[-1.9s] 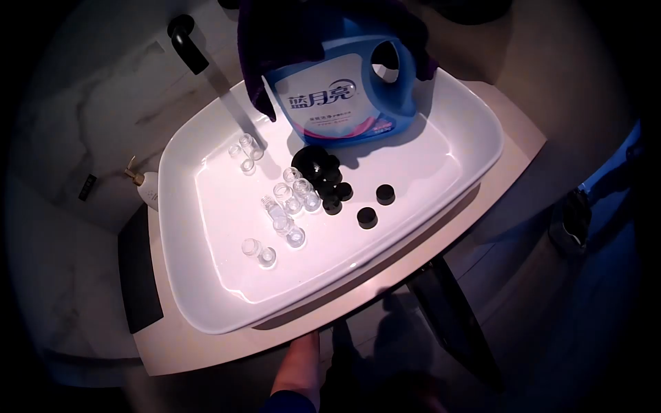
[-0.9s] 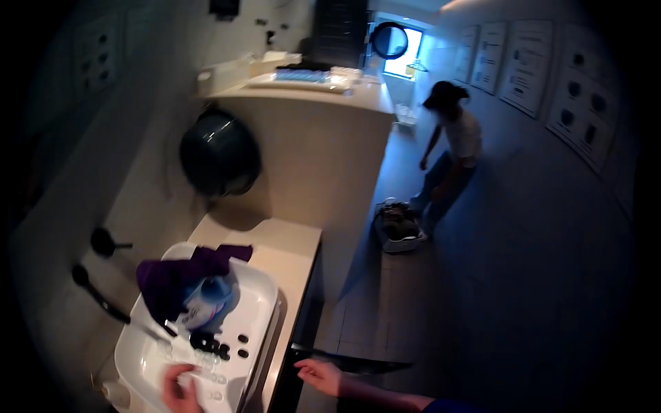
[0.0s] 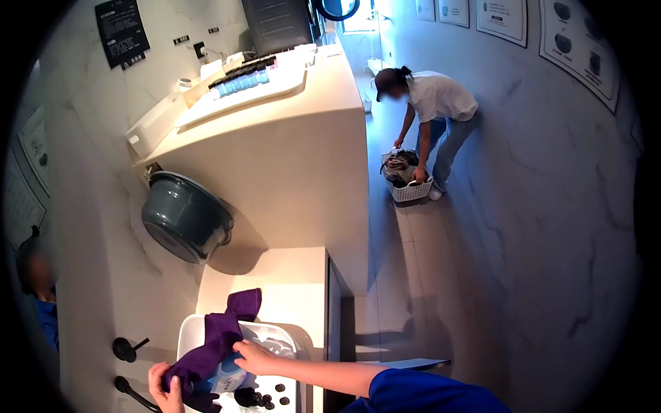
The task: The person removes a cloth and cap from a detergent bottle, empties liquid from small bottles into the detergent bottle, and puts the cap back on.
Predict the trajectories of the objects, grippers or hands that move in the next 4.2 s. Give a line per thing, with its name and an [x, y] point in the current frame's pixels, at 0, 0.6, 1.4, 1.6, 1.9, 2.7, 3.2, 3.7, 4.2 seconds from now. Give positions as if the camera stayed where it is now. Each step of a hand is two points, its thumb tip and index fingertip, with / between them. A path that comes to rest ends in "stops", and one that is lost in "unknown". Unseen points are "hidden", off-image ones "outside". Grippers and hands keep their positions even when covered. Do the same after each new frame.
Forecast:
purple cloth: [214, 348] [216, 341] [214, 334] [214, 335] [212, 336] [211, 343] [215, 340] stops
right hand: [236, 360]/[235, 350] [236, 360]/[238, 350] [229, 355]/[218, 338] [230, 353]/[218, 338] [233, 355]/[222, 340] [243, 373]/[232, 360] stops

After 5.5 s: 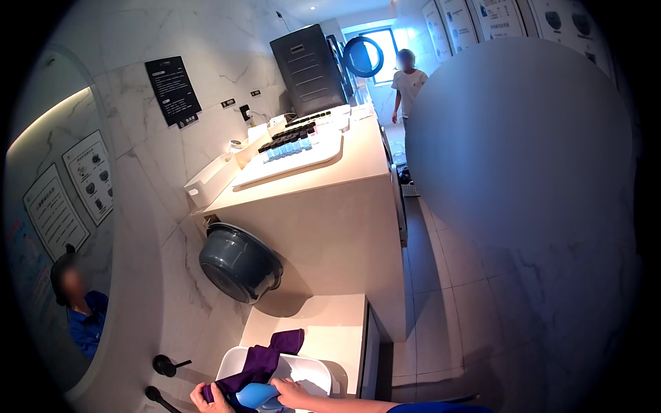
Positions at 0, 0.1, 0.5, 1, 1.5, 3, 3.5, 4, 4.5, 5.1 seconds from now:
left hand: [213, 384]/[204, 384] [213, 385]/[203, 384] [214, 386]/[203, 385] [214, 385]/[203, 384] [212, 386]/[204, 385] [213, 388]/[204, 386] [212, 390]/[200, 383] [225, 391]/[208, 382] stops

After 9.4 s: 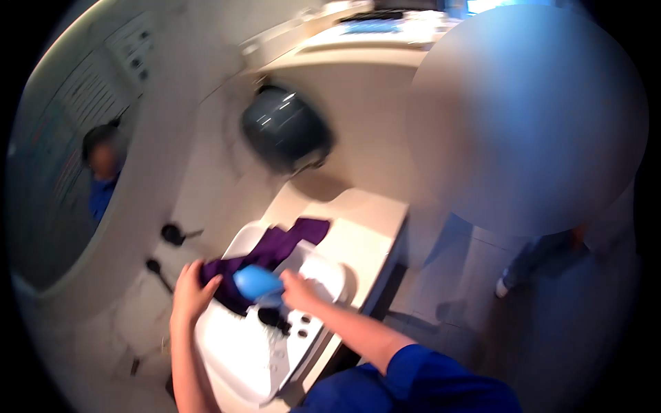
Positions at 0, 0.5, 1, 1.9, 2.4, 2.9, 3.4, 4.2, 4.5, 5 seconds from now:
purple cloth: [258, 258] [234, 269] [230, 268] [240, 263] [239, 259] [235, 262] [258, 253] [259, 253] [264, 255] [264, 255]
left hand: [218, 281]/[203, 263] [218, 279]/[203, 265] [215, 280]/[202, 266] [217, 277]/[213, 264] [224, 267]/[207, 267] [215, 286]/[207, 264] [215, 281]/[200, 266] [215, 279]/[201, 266] [210, 279]/[208, 264] [207, 286]/[209, 269]
right hand: [287, 291]/[283, 278] [286, 295]/[284, 279] [281, 295]/[282, 278] stops

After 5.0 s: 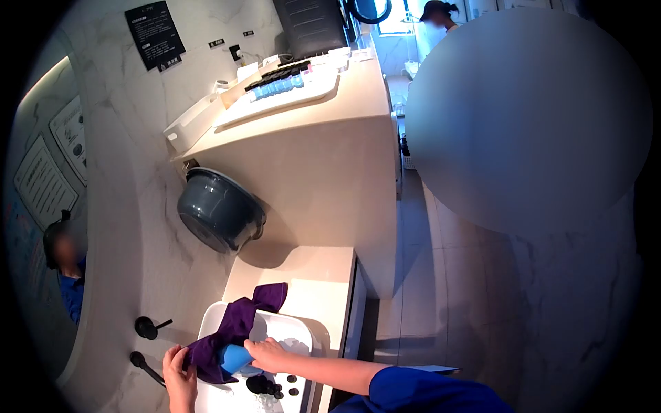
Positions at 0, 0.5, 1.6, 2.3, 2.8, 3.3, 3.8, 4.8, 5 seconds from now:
blue detergent bottle: [237, 359] [237, 361] [235, 359] [235, 359] [235, 359] [236, 359] [237, 361] [232, 365] [231, 373]
left hand: [189, 368]/[185, 352] [193, 366]/[178, 349] [196, 360]/[177, 348] [193, 356]/[176, 358] [197, 374]/[182, 351] [185, 361]/[181, 352] [191, 370]/[189, 354] [195, 372]/[175, 357] [201, 373]/[169, 355]
right hand: [254, 362]/[251, 349] [254, 363]/[251, 350] [255, 363]/[252, 349] [255, 363]/[252, 349] [255, 363]/[252, 349] [256, 362]/[253, 349] [257, 362]/[254, 349] [232, 358]/[233, 343] [189, 360]/[183, 336]

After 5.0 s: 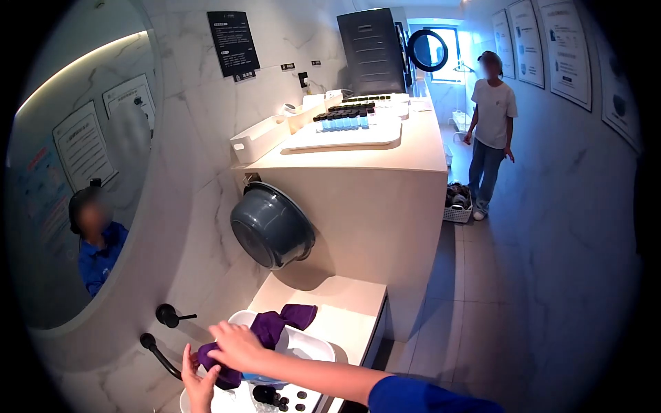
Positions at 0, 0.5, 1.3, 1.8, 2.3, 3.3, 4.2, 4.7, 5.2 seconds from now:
blue detergent bottle: [252, 376] [252, 381] [228, 379] [229, 368] [237, 367] [242, 369] [248, 364] [243, 366] [243, 366]
purple cloth: [262, 330] [255, 337] [233, 351] [294, 292] [315, 312] stops
white detergent cap: hidden hidden hidden [206, 358] [209, 355] [177, 408] outside outside outside
left hand: [221, 369]/[191, 346] [247, 388]/[219, 382] [207, 366]/[193, 355] [223, 365]/[195, 341] [218, 360]/[205, 347] [167, 406]/[171, 404] outside outside [258, 412]/outside
right hand: [215, 354]/[216, 332] [203, 365]/[206, 354] [198, 341]/[198, 341] [289, 257]/[288, 255] [259, 376]/[254, 354] [259, 373]/[259, 363] [270, 369]/[270, 355] [264, 370]/[266, 361] [263, 369]/[264, 360]

